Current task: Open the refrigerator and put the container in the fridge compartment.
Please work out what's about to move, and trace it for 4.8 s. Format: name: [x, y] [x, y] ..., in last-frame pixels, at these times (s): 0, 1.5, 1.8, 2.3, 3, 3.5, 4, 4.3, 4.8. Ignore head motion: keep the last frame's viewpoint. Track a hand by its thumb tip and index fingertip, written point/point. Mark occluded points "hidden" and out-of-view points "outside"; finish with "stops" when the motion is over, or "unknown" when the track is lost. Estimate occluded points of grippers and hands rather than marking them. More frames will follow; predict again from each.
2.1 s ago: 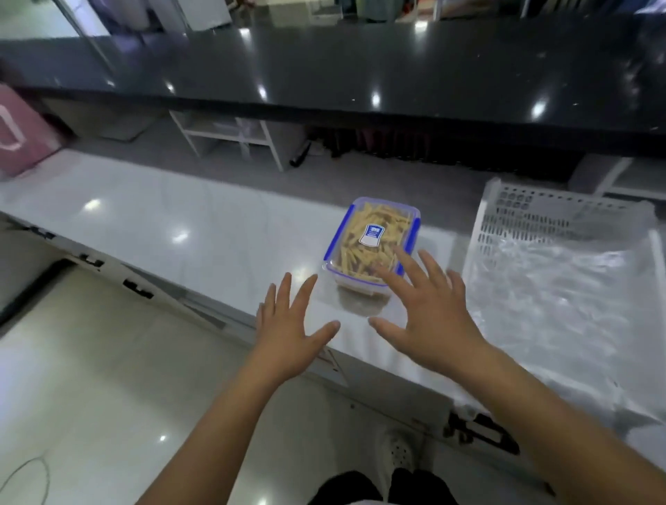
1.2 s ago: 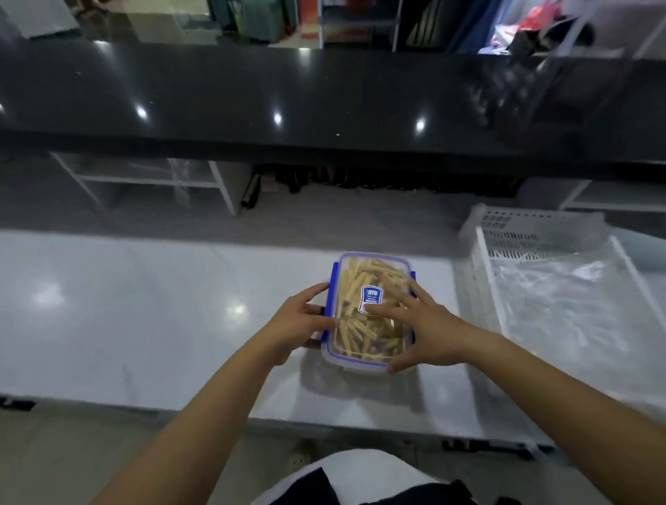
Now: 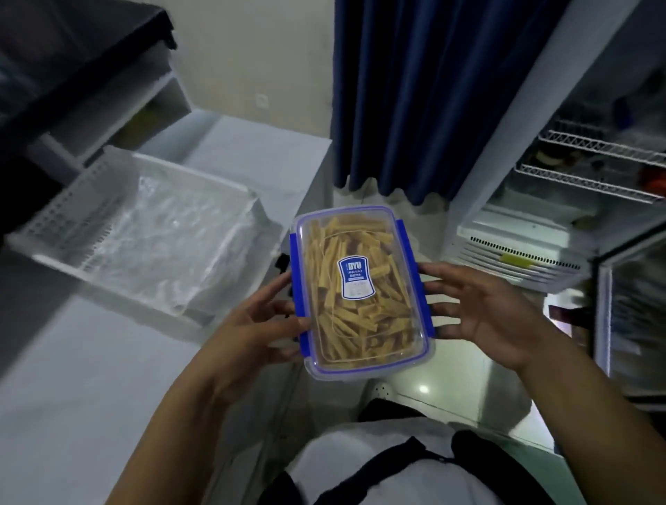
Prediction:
clear food container with blue clips and yellow sticks: [360, 288] [634, 126] [620, 133] [614, 119] [611, 110] [602, 98] [590, 106] [592, 105] [596, 103]
left hand: [311, 328]/[301, 267] [602, 132]/[590, 123] [600, 134]/[588, 119] [616, 127]/[626, 103] [601, 131]/[624, 120] [597, 121]/[620, 108] [584, 140]/[603, 121] [588, 144]/[611, 120] [596, 144]/[614, 123]
right hand: [436, 273]/[408, 269] outside/[660, 144] [649, 142]/[644, 141] [630, 128]/[628, 129] [656, 119]/[650, 114] [638, 160]/[647, 132] stops

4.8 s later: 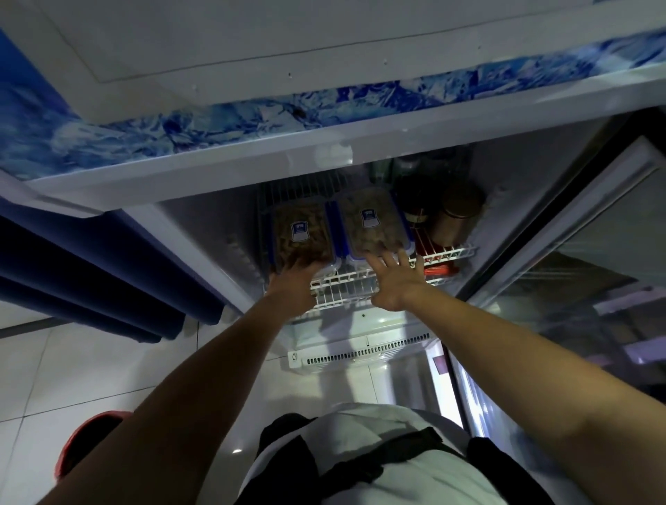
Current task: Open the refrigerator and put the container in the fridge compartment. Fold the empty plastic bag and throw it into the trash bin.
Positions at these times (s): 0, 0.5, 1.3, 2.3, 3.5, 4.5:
glass refrigerator door: [588, 302] [588, 302] outside outside [317, 306] outside
left hand: [319, 297]/[328, 257] [325, 364]/[337, 307] outside unknown
right hand: [367, 299]/[367, 249] [367, 366]/[380, 312] unknown

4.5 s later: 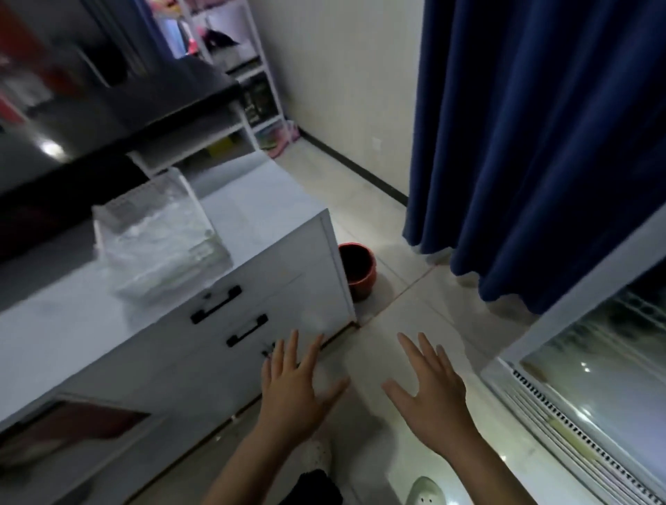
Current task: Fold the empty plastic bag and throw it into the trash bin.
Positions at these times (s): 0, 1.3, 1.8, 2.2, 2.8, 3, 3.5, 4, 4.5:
clear plastic bag: [161, 242] [161, 242] [180, 251] [135, 229] [12, 331] [23, 366] [20, 364] [50, 358] [30, 362]
left hand: [346, 373]/[318, 328] [133, 218]/[127, 199] [166, 206]/[165, 194] [91, 181]/[93, 174] outside outside outside outside outside
right hand: [381, 374]/[399, 330] [177, 238]/[181, 212] [179, 223]/[183, 211] [134, 204]/[136, 182] outside outside outside [7, 336]/[6, 319] outside

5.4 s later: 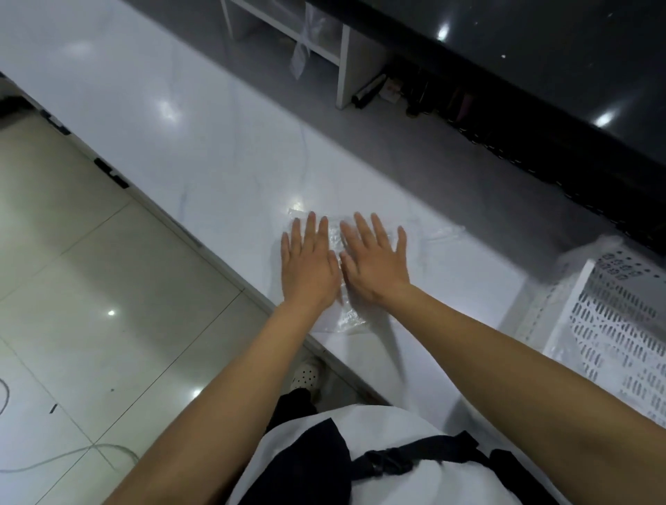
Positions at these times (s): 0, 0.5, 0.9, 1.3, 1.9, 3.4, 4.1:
clear plastic bag: [349, 271] [369, 272] [361, 273] [330, 258] stops
clear plastic bag: [531, 439] [531, 439] [531, 439] [531, 439] [531, 439] [398, 303] [352, 283]
left hand: [328, 248]/[317, 217] [339, 255]/[324, 225] [298, 251]/[284, 221] [439, 294]/[437, 245] [614, 476]/[627, 438] [335, 346]/[356, 310] [283, 270]/[285, 250]
right hand: [345, 248]/[348, 219] [405, 234]/[417, 208] [402, 233]/[419, 206] [502, 306]/[528, 270] outside [426, 235]/[427, 242] [352, 253]/[365, 222]

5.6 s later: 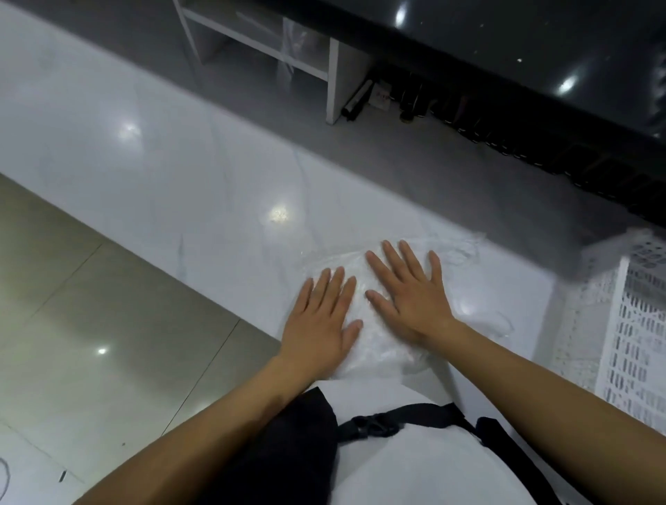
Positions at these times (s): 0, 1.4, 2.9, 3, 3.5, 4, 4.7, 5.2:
clear plastic bag: [369, 297] [379, 292] [388, 316] [404, 335] [388, 341] [389, 337] [387, 334] [384, 340]
clear plastic bag: [375, 312] [384, 306] [398, 329] [412, 346] [394, 347] [396, 341] [394, 338] [394, 346]
left hand: [359, 318]/[348, 275] [387, 320]/[372, 277] [363, 307]/[386, 275] [361, 345]/[389, 326] [365, 375]/[369, 358] [371, 353]/[371, 311] [342, 341]/[327, 335] [335, 362]/[332, 352]
right hand: [371, 288]/[372, 251] [389, 276]/[393, 242] [389, 363]/[391, 314] [423, 373]/[422, 324] [392, 338]/[396, 297] [400, 334]/[401, 297] [430, 325]/[432, 288] [409, 352]/[407, 312]

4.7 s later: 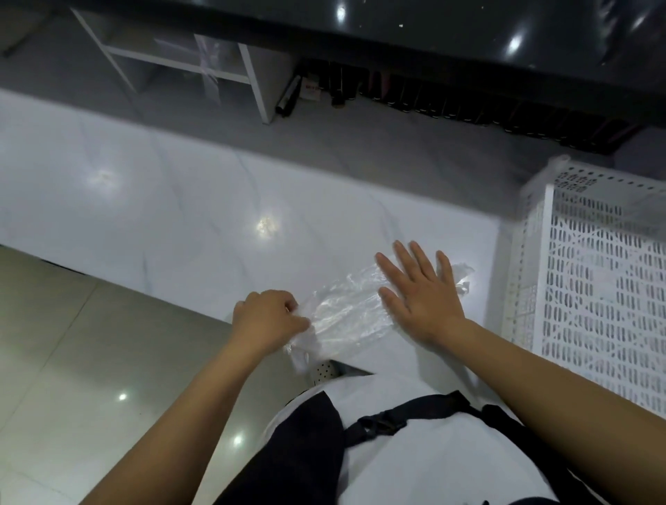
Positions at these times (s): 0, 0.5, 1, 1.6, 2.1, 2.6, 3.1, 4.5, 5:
clear plastic bag: [354, 305] [354, 312] [358, 309] [432, 294] [409, 295] [403, 292] [391, 286] outside outside
clear plastic bag: [354, 305] [354, 312] [358, 309] [432, 294] [409, 295] [403, 292] [391, 286] outside outside
left hand: [306, 318]/[292, 315] [301, 337]/[296, 329] [315, 326]/[295, 277] [442, 291]/[429, 253] [365, 275]/[364, 261] [380, 299]/[376, 297] [376, 266]/[365, 234] outside outside
right hand: [385, 286]/[383, 253] [369, 314]/[363, 279] [372, 309]/[364, 279] [455, 313]/[451, 280] [411, 338]/[417, 293] [408, 337]/[415, 292] [370, 300]/[382, 251] outside outside

